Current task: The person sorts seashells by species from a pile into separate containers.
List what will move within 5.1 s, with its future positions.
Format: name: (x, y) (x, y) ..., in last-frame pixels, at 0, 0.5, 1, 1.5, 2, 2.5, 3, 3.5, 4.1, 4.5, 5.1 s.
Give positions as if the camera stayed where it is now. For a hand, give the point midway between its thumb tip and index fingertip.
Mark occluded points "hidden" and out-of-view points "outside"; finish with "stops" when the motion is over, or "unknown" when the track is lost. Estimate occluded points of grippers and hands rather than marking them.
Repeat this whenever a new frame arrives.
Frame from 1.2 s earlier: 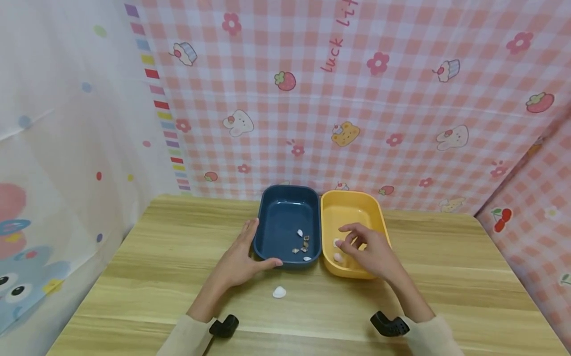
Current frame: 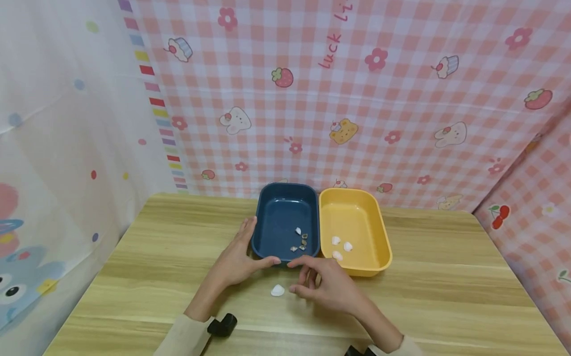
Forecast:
white clam shell: (277, 291) (277, 291) (277, 291) (278, 292) (280, 293) (285, 298) (286, 300) (286, 301) (298, 289) (312, 274) (342, 253)
right hand: (287, 274) (279, 284) (276, 288) (275, 288) (278, 290) (284, 291) (283, 296) (284, 296) (295, 288) (309, 272) (338, 252)

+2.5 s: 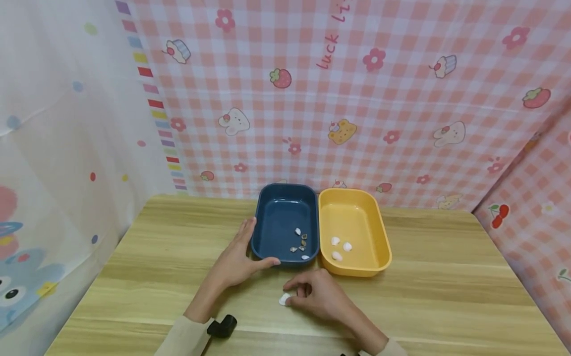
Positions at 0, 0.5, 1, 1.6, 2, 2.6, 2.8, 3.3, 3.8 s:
white clam shell: (285, 299) (286, 301) (286, 301) (297, 290) (312, 274) (341, 253) (352, 247) (369, 240) (365, 255)
right hand: (283, 292) (283, 296) (284, 296) (294, 288) (309, 272) (338, 252) (347, 247) (363, 241) (364, 238)

